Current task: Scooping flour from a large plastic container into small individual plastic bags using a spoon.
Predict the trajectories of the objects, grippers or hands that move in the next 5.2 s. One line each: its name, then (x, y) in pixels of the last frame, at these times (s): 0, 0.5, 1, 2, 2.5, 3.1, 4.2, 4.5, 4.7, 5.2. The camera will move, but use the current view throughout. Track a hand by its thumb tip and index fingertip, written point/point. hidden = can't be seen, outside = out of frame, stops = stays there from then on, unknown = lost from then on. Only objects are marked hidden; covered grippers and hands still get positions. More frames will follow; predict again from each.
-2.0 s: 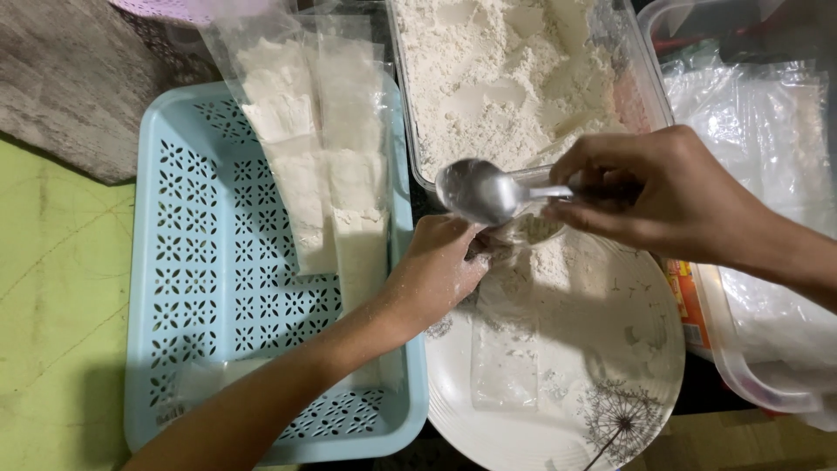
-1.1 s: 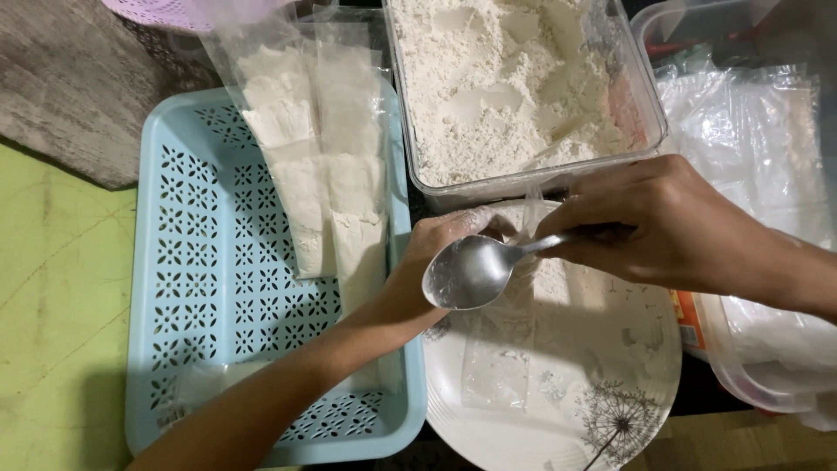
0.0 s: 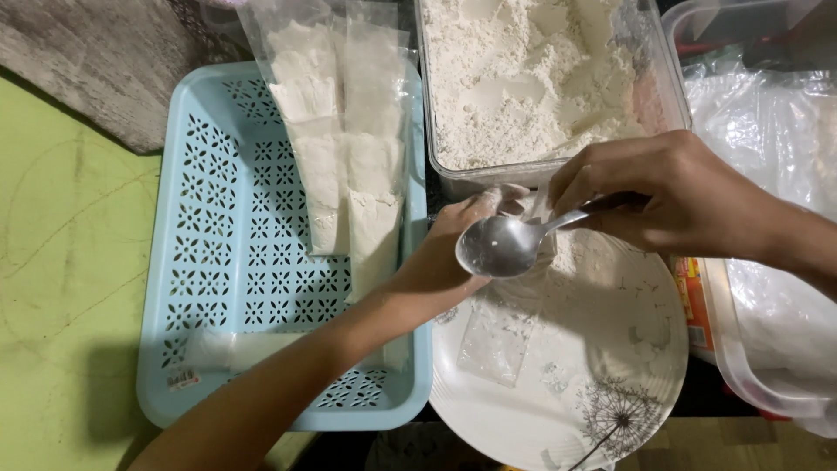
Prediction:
metal spoon: (541, 229) (550, 236) (549, 253) (564, 69) (561, 111) (612, 127) (647, 148) (604, 154) (593, 159) (600, 130)
small clear plastic bag: (505, 304) (513, 300) (510, 318) (514, 271) stops
left hand: (516, 260)/(513, 196) (534, 256)/(538, 218) (540, 256)/(527, 237) (526, 244)/(515, 227) (517, 233)/(507, 224) (526, 234)/(507, 226) (523, 232)/(518, 227) (522, 230)/(516, 224) (524, 234)/(513, 222) (512, 228)/(504, 223)
right hand: (571, 230)/(553, 216) (598, 219)/(565, 195) (595, 213)/(567, 218) (638, 39)/(600, 54) (606, 103)/(603, 93) (657, 121)/(656, 100) (705, 138)/(692, 110) (632, 146)/(639, 124) (635, 143)/(643, 133) (699, 106)/(693, 109)

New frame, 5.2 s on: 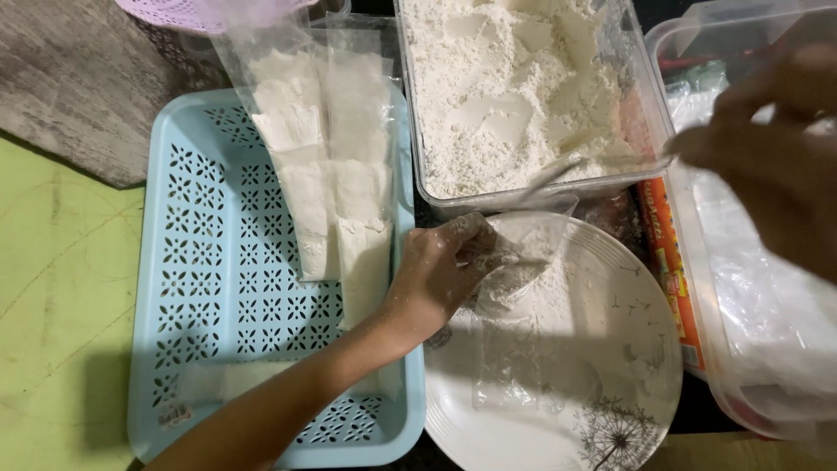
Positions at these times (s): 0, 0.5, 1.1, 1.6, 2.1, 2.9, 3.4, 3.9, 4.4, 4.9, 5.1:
metal spoon: (588, 162) (555, 93) (539, 155) (550, 148) (629, 154) (614, 177) (585, 186) (574, 186) (585, 178) (572, 109) (565, 137)
left hand: (504, 259)/(495, 255) (502, 266)/(503, 249) (515, 265)/(495, 256) (514, 265)/(494, 258) (517, 262)/(493, 260) (493, 264)/(502, 253) (490, 264)/(499, 252) (468, 273)/(492, 247) (486, 264)/(482, 264) (522, 271)/(479, 265) (526, 271)/(476, 266)
right hand: (687, 139)/(681, 143) (640, 79)/(593, 87) (589, 150)/(576, 143) (604, 136)/(597, 135) (686, 148)/(678, 127) (664, 163)/(654, 143) (622, 156)/(629, 149) (635, 150)/(628, 149) (661, 131)/(659, 144) (650, 75)/(607, 88) (634, 106)/(602, 119)

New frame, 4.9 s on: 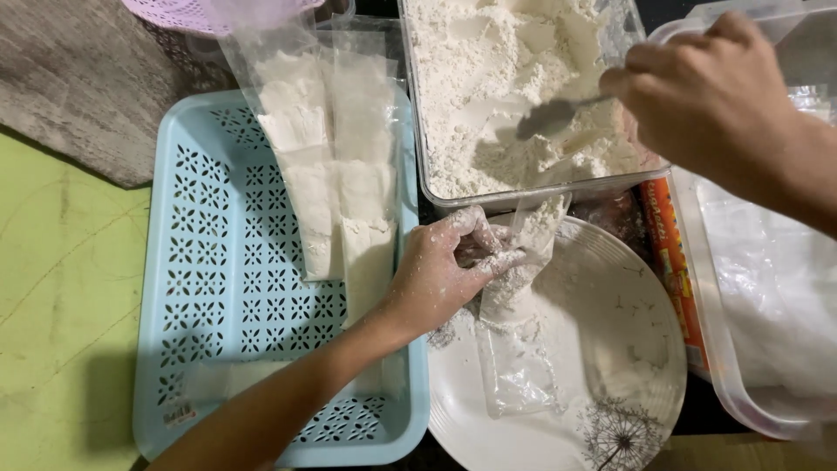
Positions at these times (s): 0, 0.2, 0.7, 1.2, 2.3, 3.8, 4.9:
metal spoon: (575, 106) (569, 134) (565, 145) (566, 143) (581, 141) (605, 164) (586, 176)
left hand: (526, 265)/(483, 260) (530, 266)/(480, 260) (521, 261)/(485, 259) (521, 256)/(485, 259) (520, 256)/(485, 259) (511, 262)/(510, 251) (514, 264)/(494, 257)
right hand: (653, 71)/(610, 85) (637, 102)/(605, 116) (626, 130)/(618, 125) (628, 129)/(622, 124) (627, 132)/(636, 117) (645, 148)/(653, 124) (626, 152)/(621, 130)

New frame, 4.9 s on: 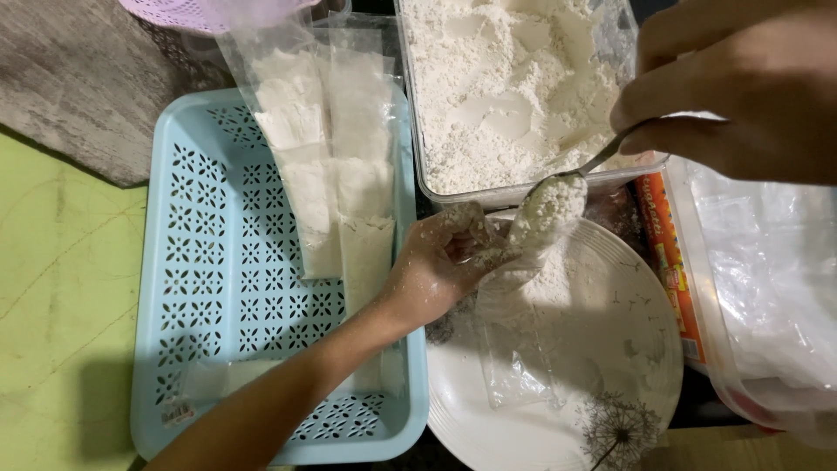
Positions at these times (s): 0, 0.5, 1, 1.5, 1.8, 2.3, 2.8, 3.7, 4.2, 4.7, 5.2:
metal spoon: (583, 170) (550, 218) (565, 173) (582, 96) (574, 138) (577, 139) (570, 144) (632, 149) (617, 170) (577, 162) (566, 174)
small clear plastic bag: (507, 296) (500, 291) (497, 290) (493, 282) stops
left hand: (513, 258)/(493, 252) (505, 243)/(479, 251) (501, 244)/(474, 251) (510, 245)/(472, 252) (512, 247)/(475, 253) (512, 246)/(471, 252) (512, 243)/(475, 253) (512, 246)/(473, 250) (501, 244)/(478, 241) (511, 249)/(481, 245) (507, 245)/(468, 247)
right hand: (623, 145)/(618, 124) (579, 157)/(611, 187) (660, 120)/(656, 122) (633, 61)/(618, 73) (625, 101)/(610, 110) (636, 116)/(632, 112) (629, 125)/(631, 121) (704, 136)/(696, 111) (675, 147)/(669, 128) (625, 134)/(627, 119) (617, 125)/(637, 132)

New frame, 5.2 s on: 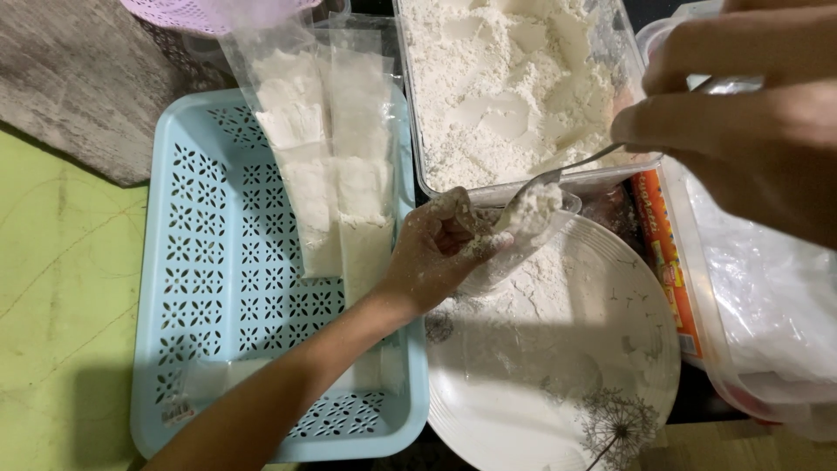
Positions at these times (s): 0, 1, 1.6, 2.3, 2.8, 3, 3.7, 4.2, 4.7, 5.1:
metal spoon: (562, 170) (534, 182) (646, 188) (724, 154) (648, 134) (678, 143) (621, 149) (547, 232) (665, 107) (616, 159)
small clear plastic bag: (493, 279) (484, 271) (531, 255) (548, 246) (533, 234) (538, 236) (537, 237) (532, 260) (567, 223) (586, 233)
left hand: (505, 240)/(466, 243) (490, 238)/(469, 232) (505, 262)/(519, 248) (532, 300)/(536, 272) (527, 285)/(525, 263) (536, 303)/(536, 255) (526, 280)/(528, 226) (508, 270)/(521, 239) (501, 300)/(506, 286) (531, 292)/(524, 207)
right hand: (612, 121)/(631, 128) (559, 231)/(555, 204) (583, 238)/(594, 200) (585, 199)/(597, 201) (565, 208)/(569, 204) (576, 212)/(583, 213) (568, 241)/(566, 233) (546, 236)/(553, 234) (598, 168)/(600, 179) (599, 225)/(582, 227)

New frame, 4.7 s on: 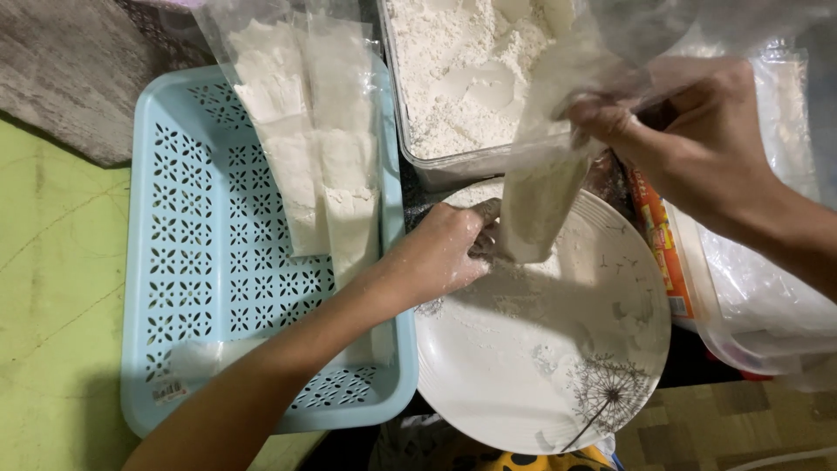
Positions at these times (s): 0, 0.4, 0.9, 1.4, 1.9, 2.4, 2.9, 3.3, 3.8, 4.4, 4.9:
metal spoon: (643, 46) (598, 108) (506, 179) (521, 206) (532, 200) (522, 223) (522, 220) (518, 203) (510, 238) (522, 72) (490, 57)
small clear plastic bag: (549, 177) (570, 188) (509, 270) (510, 275) (508, 275) (507, 276) (509, 279) (508, 277) (511, 287) (508, 279) (512, 251)
left hand: (489, 265)/(493, 252) (517, 252)/(506, 165) (495, 229)/(488, 221) (500, 241)/(493, 222) (494, 238)/(484, 226) (504, 242)/(502, 218) (490, 228)/(507, 222) (505, 235)/(504, 218) (510, 242)/(505, 225) (509, 229)/(496, 211) (494, 206)/(488, 205)
right hand: (579, 115)/(581, 129) (582, 178)/(566, 182) (526, 211)/(515, 192) (538, 215)/(519, 179) (541, 206)/(529, 188) (534, 227)/(521, 209) (545, 210)/(537, 197) (553, 204)/(530, 193) (555, 197)/(518, 203) (586, 69)/(558, 66) (542, 36)/(517, 48)

